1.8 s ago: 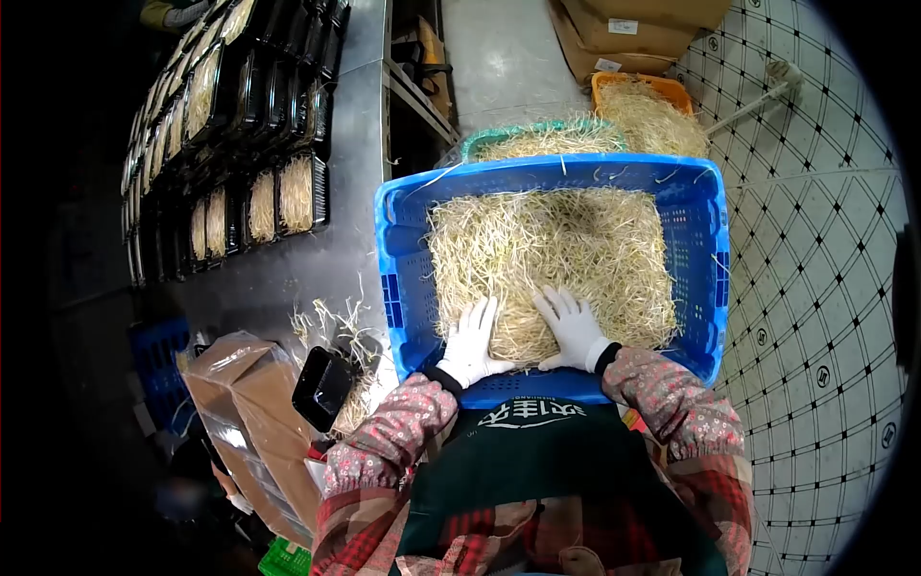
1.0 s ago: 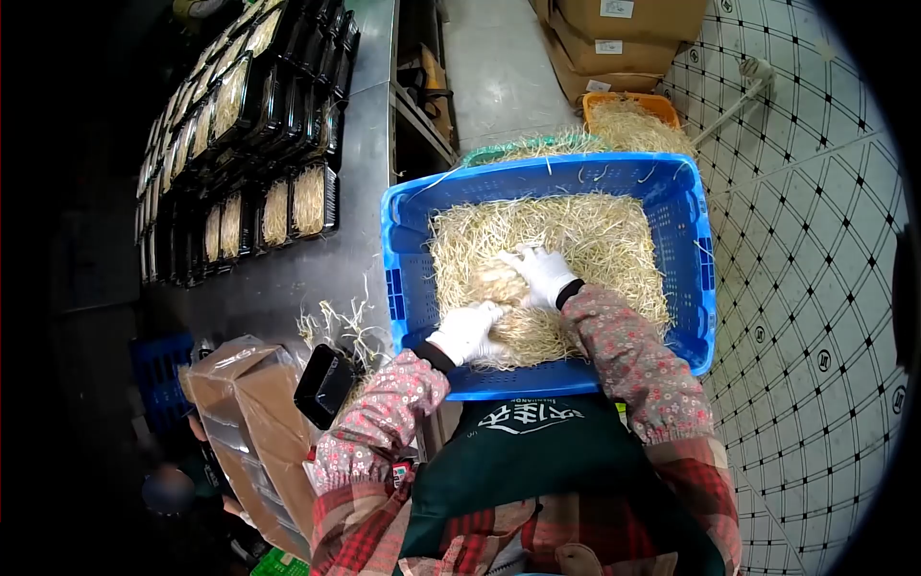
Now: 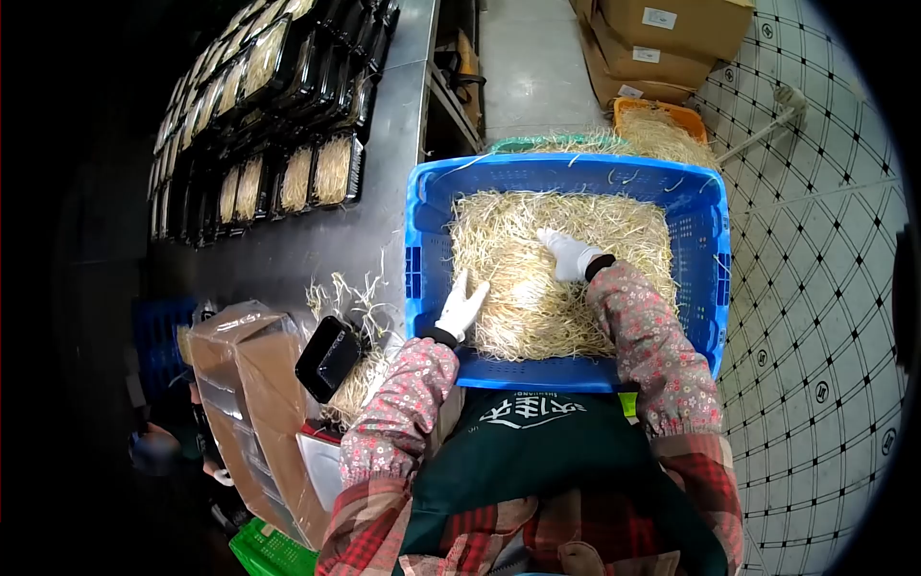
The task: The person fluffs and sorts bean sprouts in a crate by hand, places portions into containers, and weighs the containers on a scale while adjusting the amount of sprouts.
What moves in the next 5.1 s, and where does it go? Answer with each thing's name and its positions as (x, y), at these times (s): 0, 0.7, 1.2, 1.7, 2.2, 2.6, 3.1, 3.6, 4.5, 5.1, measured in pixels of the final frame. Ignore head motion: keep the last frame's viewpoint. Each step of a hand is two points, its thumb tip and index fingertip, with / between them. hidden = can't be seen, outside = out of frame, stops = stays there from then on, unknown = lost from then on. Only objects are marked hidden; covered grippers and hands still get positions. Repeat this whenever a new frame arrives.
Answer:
black plastic tray: (327, 359) (331, 351) (335, 348) (320, 379) (306, 473) (322, 483) (315, 501) (319, 488) (321, 482) (322, 481)
portion of bean sprouts: (521, 265) (509, 278) (518, 284) (474, 293) (307, 491) (321, 490) (315, 501) (318, 484) stops
left hand: (488, 287)/(467, 268) (310, 362)/(296, 351) (320, 382)/(328, 382) (292, 414)/(289, 410) (315, 484)/(296, 479) (324, 494)/(300, 491) (309, 521)/(294, 518) (322, 487)/(307, 482) stops
right hand: (556, 268)/(539, 231) (530, 301)/(530, 233) (542, 303)/(533, 248) (503, 313)/(488, 243) (313, 484)/(296, 475) (337, 488)/(319, 480) (290, 459)/(266, 449) (320, 461)/(313, 454) (323, 478)/(320, 471) (356, 404)/(318, 390)

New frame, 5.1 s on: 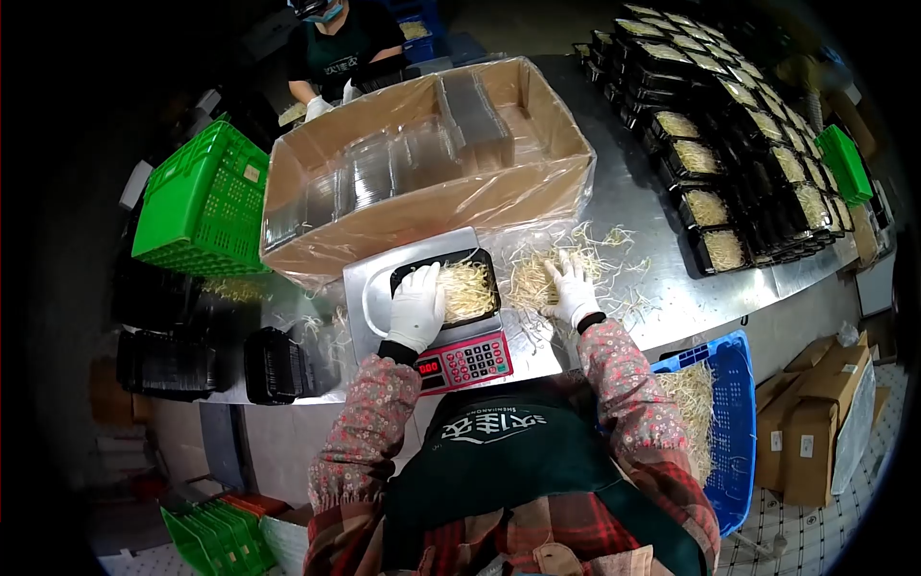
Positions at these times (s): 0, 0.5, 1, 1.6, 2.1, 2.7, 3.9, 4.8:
left hand: (443, 290)/(437, 266) (427, 287)/(419, 260) (428, 299)/(423, 271) (393, 306)/(391, 276) (456, 295)/(451, 266) (417, 288)/(418, 267) (392, 280)/(388, 273) (413, 333)/(411, 328)
right hand: (547, 312)/(549, 262) (549, 255)/(552, 246) (438, 296)/(435, 270) (567, 277)/(571, 266) (431, 295)/(450, 256) (445, 169)/(445, 159) (473, 253)/(478, 242) (496, 311)/(509, 305)

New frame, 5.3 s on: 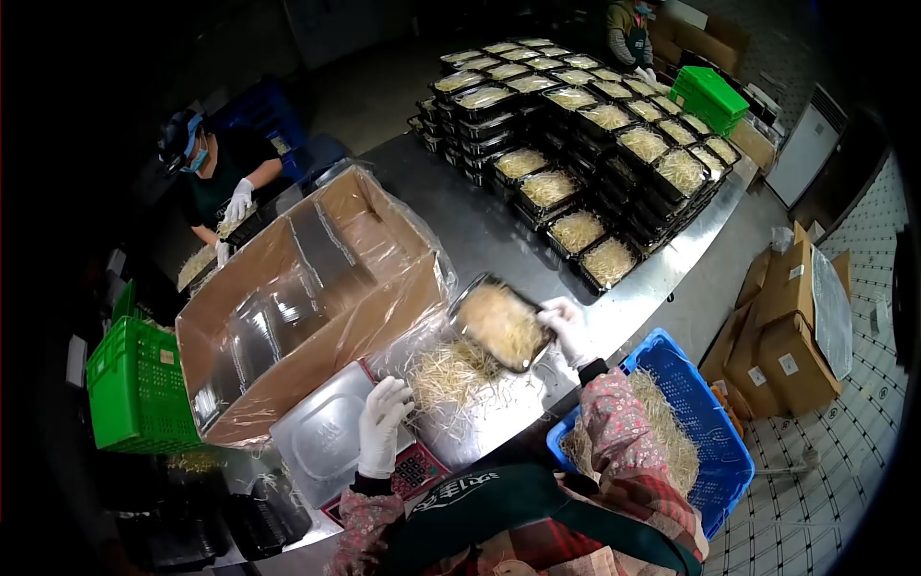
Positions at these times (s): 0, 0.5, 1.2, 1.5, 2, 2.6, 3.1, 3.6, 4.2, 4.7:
black plastic tray: (502, 323) (582, 218) stops
black plastic tray: (255, 524) (255, 524) (243, 522) (219, 466) (468, 345) stops
clear plastic lid: (502, 321) (581, 215) stops
portion of bean sprouts: (502, 323) (581, 216) stops
left hand: (402, 405)/(392, 380) (328, 432)/(323, 420) (255, 525)/(253, 529) (236, 483)/(238, 492) (467, 380)/(475, 359) (584, 476)/(632, 452) (628, 453)/(643, 439) (613, 429)/(646, 393) (612, 448)/(620, 442) (628, 457)/(634, 447)
right hand: (541, 316)/(542, 309) (584, 227)/(582, 237) (536, 396)/(534, 374) (520, 414)/(527, 389) (524, 506)/(521, 490) (648, 510)/(674, 479) (650, 472)/(652, 455) (656, 422)/(667, 415) (674, 434)/(678, 425) (651, 454)/(649, 440)

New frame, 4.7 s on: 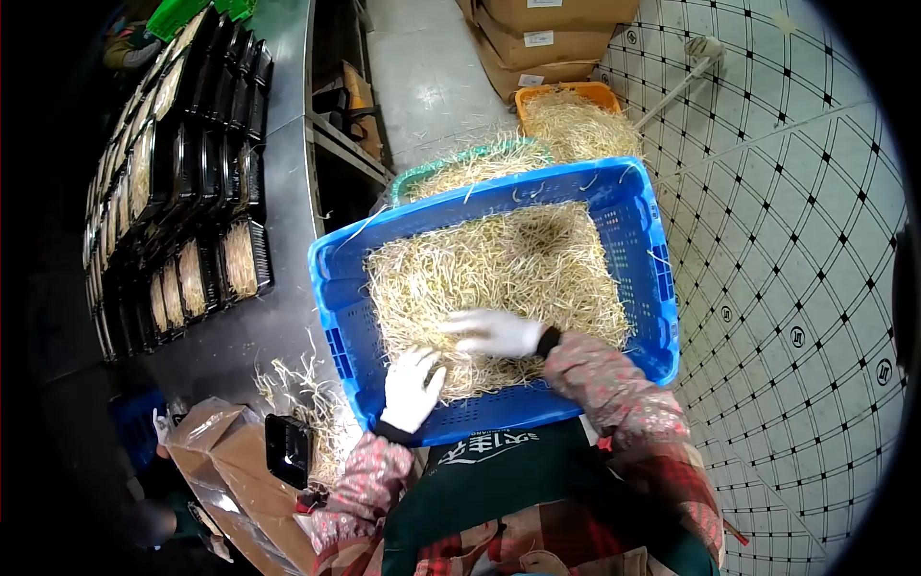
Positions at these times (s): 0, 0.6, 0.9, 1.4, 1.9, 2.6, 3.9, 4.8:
left hand: (445, 370)/(440, 352) (531, 271)/(530, 276) (515, 250)/(522, 268) (500, 234)/(517, 260) (478, 279)/(507, 261) (453, 383)/(439, 353) (410, 392)/(402, 373) (436, 290)/(426, 263)
right hand: (462, 338)/(450, 319) (543, 210)/(560, 212) (536, 220)/(550, 205) (540, 253)/(545, 223) (549, 302)/(539, 269) (498, 281)/(496, 253) (486, 167)/(479, 136) (453, 311)/(443, 277)

